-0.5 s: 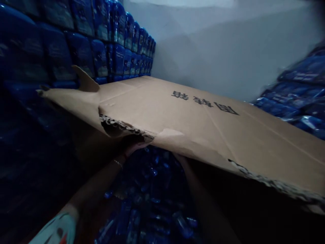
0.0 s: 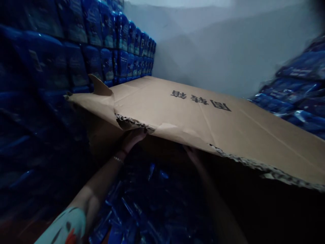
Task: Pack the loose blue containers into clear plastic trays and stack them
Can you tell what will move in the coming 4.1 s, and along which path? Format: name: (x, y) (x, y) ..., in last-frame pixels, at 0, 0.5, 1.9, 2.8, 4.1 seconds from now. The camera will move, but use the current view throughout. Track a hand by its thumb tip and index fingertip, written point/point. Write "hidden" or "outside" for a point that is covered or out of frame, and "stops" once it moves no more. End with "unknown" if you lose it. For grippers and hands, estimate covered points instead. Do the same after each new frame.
heap of loose blue containers: hidden (152, 221) outside outside outside

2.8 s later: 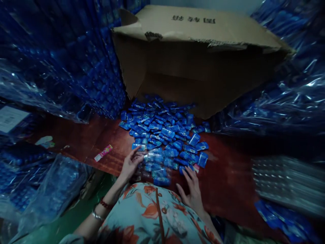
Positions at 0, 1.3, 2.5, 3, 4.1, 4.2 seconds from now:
clear plastic tray: (154, 161) (159, 174) (160, 170) stops
small blue container: hidden (154, 146) (155, 156) hidden (157, 155) (157, 155)
small blue container: hidden (162, 152) (164, 159) hidden (165, 157) (165, 157)
small blue container: hidden (137, 140) (137, 140) (137, 140) (147, 160) (151, 160)
small blue container: hidden (188, 157) (188, 157) (188, 157) (171, 165) (167, 163)
left hand: (142, 155)/(138, 145) (145, 156)/(145, 151) (145, 158)/(153, 155) (153, 160)/(159, 157) (143, 162)/(145, 158) (146, 162)/(150, 158)
right hand: (177, 184)/(180, 170) (182, 167)/(176, 161) (170, 164)/(164, 156) (167, 162)/(159, 153) (176, 169)/(176, 163) (173, 169)/(170, 163)

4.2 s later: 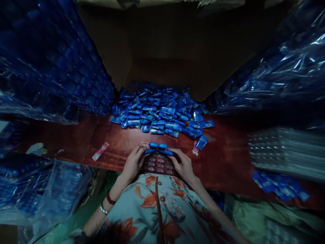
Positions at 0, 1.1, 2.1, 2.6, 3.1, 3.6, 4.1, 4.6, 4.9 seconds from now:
small blue container: hidden hidden (138, 143) (151, 158) (155, 157) stops
small blue container: (202, 142) (202, 142) (171, 158) (164, 158) (164, 158) (163, 155) stops
small blue container: hidden hidden hidden hidden (132, 125) (130, 125) (133, 151) (150, 159) (151, 159)
small blue container: hidden hidden (158, 137) (158, 137) (158, 137) (156, 137) (184, 154) (164, 160) (164, 159)
left hand: (145, 154)/(149, 149) (142, 139)/(144, 136) (132, 149)/(133, 145) (144, 163)/(153, 156) (152, 160)/(158, 155) (135, 121)/(126, 119) (130, 152)/(130, 149) (147, 164)/(154, 159) (152, 164)/(159, 160)
right hand: (172, 157)/(169, 151) (194, 148)/(193, 140) (176, 161)/(175, 155) (168, 162)/(163, 160) (173, 159)/(166, 152) (156, 138)/(158, 134) (187, 155)/(182, 151) (171, 165)/(162, 161) (164, 164)/(159, 161)

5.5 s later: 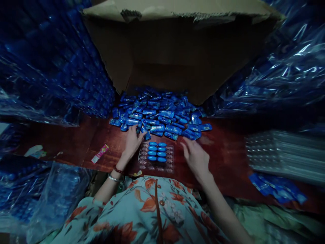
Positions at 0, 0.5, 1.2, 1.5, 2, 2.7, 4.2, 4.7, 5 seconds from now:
small blue container: (145, 133) (135, 140) (151, 165) (154, 167) (152, 162) stops
small blue container: (190, 135) (186, 155) (164, 166) (163, 167) (163, 165) (163, 163) stops
small blue container: hidden hidden hidden hidden hidden (152, 132) (142, 166) (143, 166) (146, 169)
small blue container: hidden hidden hidden hidden (190, 136) (190, 136) (172, 171) stops
left hand: (145, 131)/(140, 125) (137, 143)/(135, 137) (146, 169)/(153, 163) (150, 170)/(155, 166) (147, 167)/(154, 161) (149, 134)/(150, 131) (137, 169)/(139, 164) (141, 172)/(141, 168) (140, 173)/(142, 164)
right hand: (182, 146)/(181, 139) (184, 158)/(186, 153) (174, 171)/(165, 168) (169, 172)/(162, 170) (164, 167)/(159, 160) (178, 141)/(179, 136) (174, 177)/(174, 176) (175, 178)/(169, 172) (175, 174)/(172, 169)

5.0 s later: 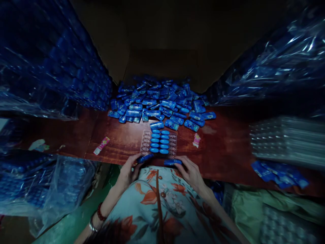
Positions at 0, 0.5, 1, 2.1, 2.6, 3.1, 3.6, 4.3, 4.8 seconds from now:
small blue container: (172, 162) (166, 158) hidden (161, 161) stops
small blue container: hidden hidden hidden (143, 123) (145, 131) (139, 128) (145, 134) stops
small blue container: hidden hidden hidden (180, 119) (174, 136) (174, 135) (174, 134) (174, 138) (174, 138)
left hand: (141, 163)/(143, 154) (147, 161)/(156, 154) (153, 162)/(160, 156) (146, 127)/(144, 122) (147, 136)/(143, 128) (143, 131)/(138, 124) (143, 139)/(151, 133) (155, 125)/(160, 121) (154, 126)/(159, 118)
right hand: (176, 163)/(173, 159) (171, 162)/(167, 155) (165, 159)/(161, 155) (180, 128)/(178, 120) (183, 142)/(174, 134) (184, 141)/(170, 134) (180, 139)/(170, 134) (159, 119)/(157, 112) (161, 119)/(157, 112)

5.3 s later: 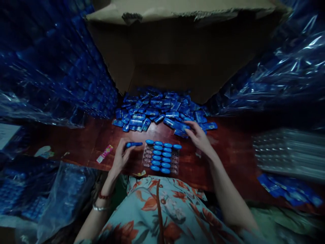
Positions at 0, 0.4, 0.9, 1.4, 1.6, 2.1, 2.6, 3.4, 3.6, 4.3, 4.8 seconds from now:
small blue container: (134, 144) (147, 147) (149, 151) (146, 149) (146, 149) stops
small blue container: (183, 127) (189, 157) (176, 157) (174, 155) stops
small blue container: hidden hidden hidden hidden hidden (157, 129) (153, 128) (146, 154) (146, 153) (148, 147) (148, 147)
small blue container: hidden hidden hidden hidden (181, 134) (181, 133) (193, 158) (177, 160) (177, 157) (175, 148) (175, 148)
small blue container: hidden hidden hidden hidden hidden hidden hidden hidden hidden (128, 122) (125, 133)
small blue container: hidden hidden hidden hidden hidden hidden hidden (167, 126) (167, 126) (165, 124) (193, 132)
left hand: (135, 145)/(134, 142) (143, 152)/(149, 147) (145, 154)/(150, 151) (148, 155)/(152, 147) (149, 153)/(153, 143) (159, 132)/(159, 127) (154, 127)/(151, 125) (142, 156)/(147, 153) (145, 159)/(151, 156) (143, 122)/(139, 117) (127, 132)/(125, 130)
right hand: (186, 130)/(184, 123) (196, 158)/(196, 154) (185, 163)/(174, 156) (181, 159)/(171, 153) (180, 159)/(173, 153) (184, 137)/(180, 131) (194, 159)/(193, 154) (183, 164)/(174, 162) (179, 162)/(172, 162) (165, 128)/(166, 122) (192, 135)/(191, 130)

